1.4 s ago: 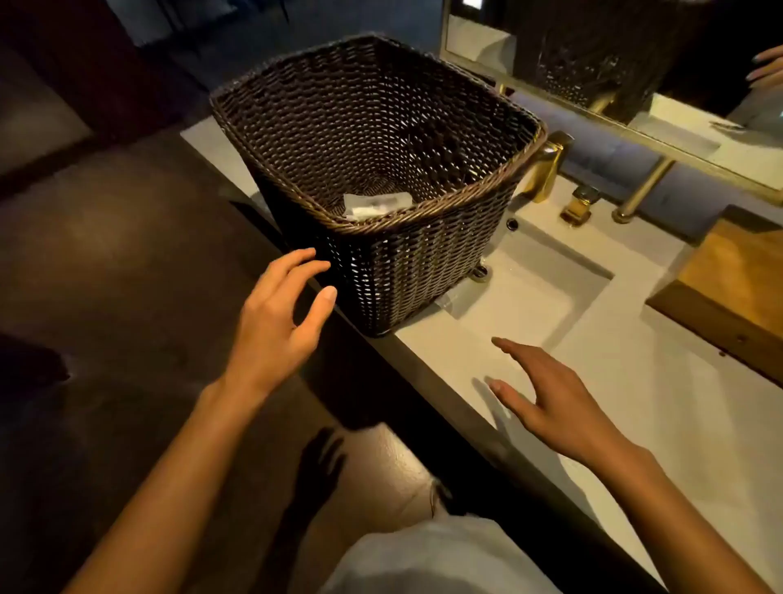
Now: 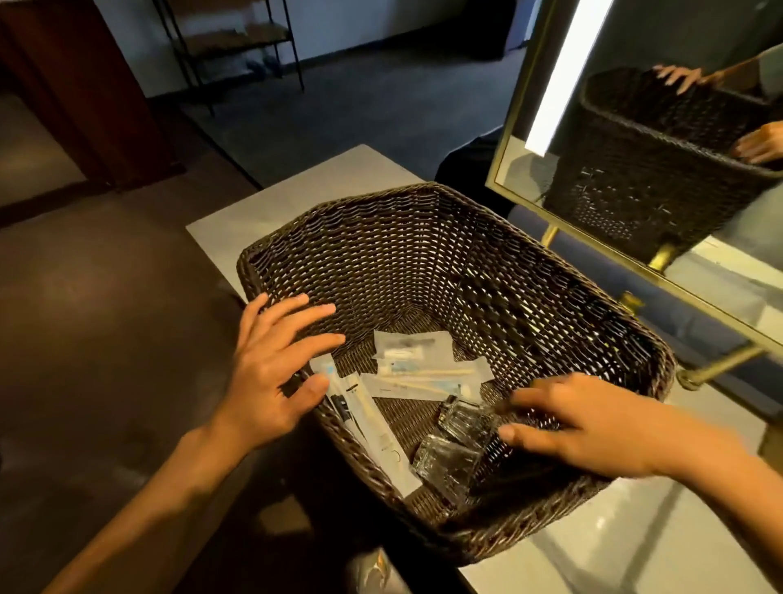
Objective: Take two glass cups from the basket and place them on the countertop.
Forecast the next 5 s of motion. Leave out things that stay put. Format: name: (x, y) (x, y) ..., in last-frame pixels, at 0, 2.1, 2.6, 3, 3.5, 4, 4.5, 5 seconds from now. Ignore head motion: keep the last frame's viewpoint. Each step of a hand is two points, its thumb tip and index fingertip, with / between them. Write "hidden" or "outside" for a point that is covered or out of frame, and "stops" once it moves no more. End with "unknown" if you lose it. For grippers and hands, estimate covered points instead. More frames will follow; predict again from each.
clear glass cup: (445, 467) (464, 438) (582, 378) hidden hidden hidden hidden outside
clear glass cup: (466, 421) (483, 368) (633, 299) outside hidden hidden hidden outside
left hand: (329, 356)/(340, 334) (465, 414)/(455, 413) (554, 323)/(549, 302) outside outside unknown
right hand: (496, 427)/(493, 416) (479, 360)/(479, 340) (611, 301)/(623, 239) outside unknown

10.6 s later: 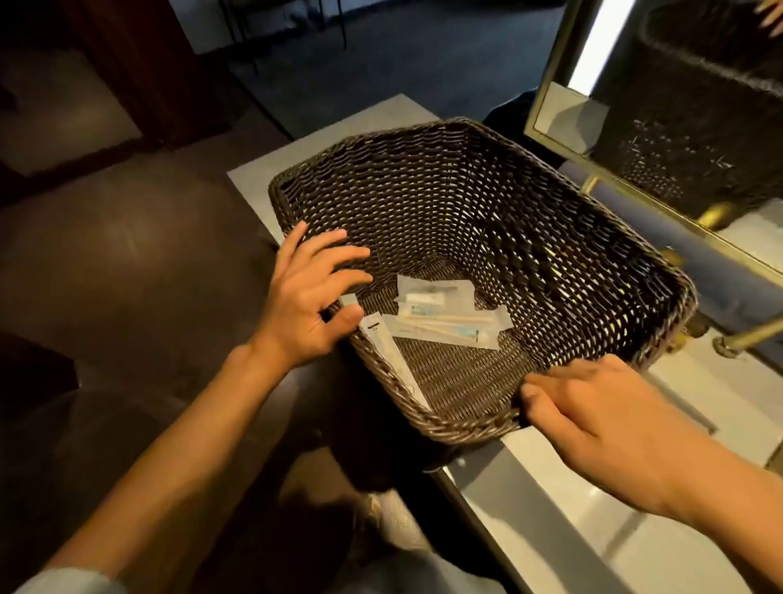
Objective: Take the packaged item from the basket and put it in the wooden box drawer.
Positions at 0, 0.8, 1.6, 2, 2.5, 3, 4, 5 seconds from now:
white toiletry packets: (422, 328) (426, 317) (431, 323) (426, 313) (421, 309) (414, 302) (433, 261) (583, 322)
left hand: (361, 288)/(366, 278) (349, 286)/(370, 254) (356, 276)/(371, 256) (352, 278)/(367, 257) (353, 278)/(367, 256) (352, 281)/(368, 252) (354, 283)/(365, 261) (551, 474)/(518, 381)
right hand: (524, 390)/(554, 425) (347, 344)/(361, 342) (364, 339)/(394, 355) (397, 338)/(394, 322) (418, 344)/(419, 337) (421, 320)/(417, 315) (442, 280)/(436, 258) (570, 327)/(567, 314)

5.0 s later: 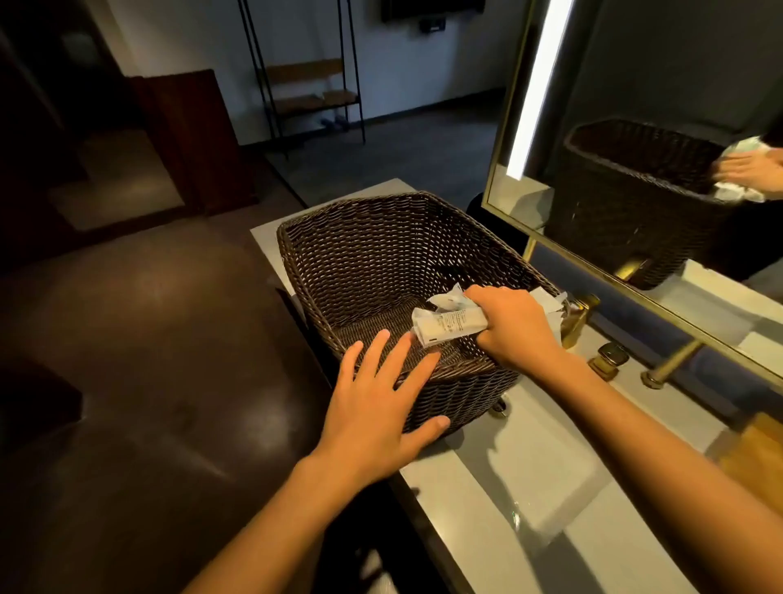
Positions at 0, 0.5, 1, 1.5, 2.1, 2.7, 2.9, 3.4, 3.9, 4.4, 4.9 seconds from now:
white toiletry packets: (480, 318) (489, 327) (666, 476) outside outside outside outside outside outside (779, 581) outside
left hand: (444, 415)/(429, 354) (434, 427)/(418, 371) (452, 439)/(449, 358) (747, 579)/(710, 535) outside outside outside outside outside/(740, 558) outside/(744, 560) outside/(780, 584)
right hand: (475, 325)/(472, 315) (473, 333)/(485, 317) (626, 487)/(632, 456) outside outside outside outside outside outside (751, 578)/(760, 552) outside

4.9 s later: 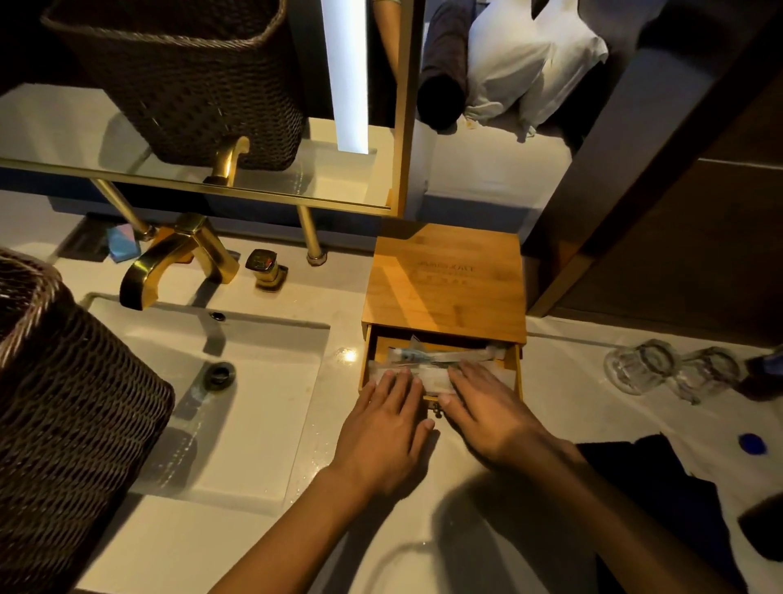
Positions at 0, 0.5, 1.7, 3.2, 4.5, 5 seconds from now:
white toiletry packets: (438, 371) (442, 358) (438, 364) (443, 355) hidden hidden
wooden box drawer: (439, 385) (439, 385) (439, 385) (440, 365) (446, 343) (446, 342)
left hand: (431, 417)/(420, 373) (447, 371)/(437, 339) (434, 390)/(423, 350) (432, 282)/(433, 250) (433, 283)/(432, 251) (431, 300)/(420, 265)
right hand: (443, 393)/(448, 360) (449, 371)/(440, 347) (431, 388)/(449, 349) (435, 382)/(428, 383) (436, 343)/(431, 346) (443, 339)/(431, 359)

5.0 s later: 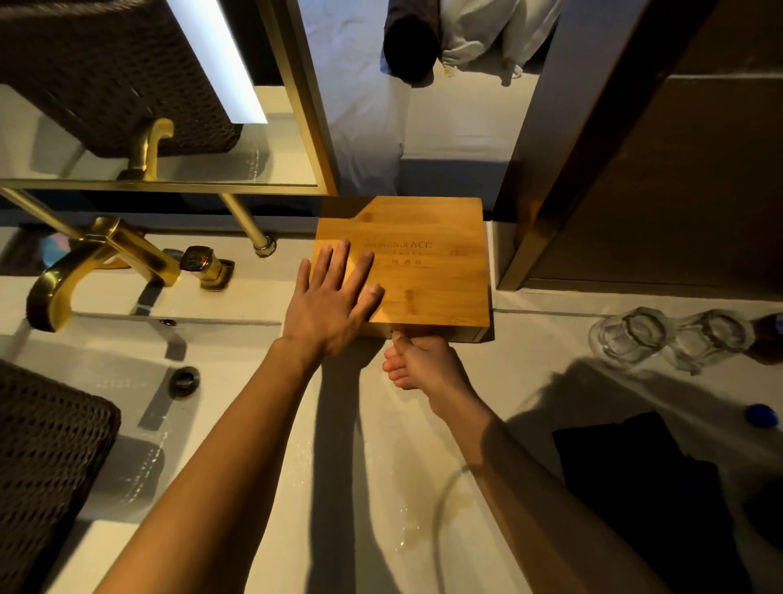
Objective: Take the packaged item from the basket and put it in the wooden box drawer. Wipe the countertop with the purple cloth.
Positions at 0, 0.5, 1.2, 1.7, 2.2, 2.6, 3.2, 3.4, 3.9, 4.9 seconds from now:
purple cloth: (648, 502) (653, 530) (566, 564) (488, 476) (491, 510) (491, 433) (537, 511) (533, 464) (383, 505) (351, 463)
left hand: (374, 289)/(364, 247) (309, 504)/(311, 445) (293, 565)/(287, 507) (294, 559)/(287, 503) (295, 557)/(285, 498) (295, 557)/(281, 498) (293, 555)/(280, 497) (294, 554)/(281, 496) (290, 563)/(269, 496) (240, 572)/(221, 506)
right hand: (396, 330)/(385, 352) (610, 499)/(633, 459) (513, 562)/(557, 520) (432, 455)/(460, 407) (446, 529)/(434, 469) (442, 433)/(441, 383) (494, 536)/(470, 478) (484, 472)/(477, 416) (345, 555)/(314, 504) (294, 483)/(296, 426)

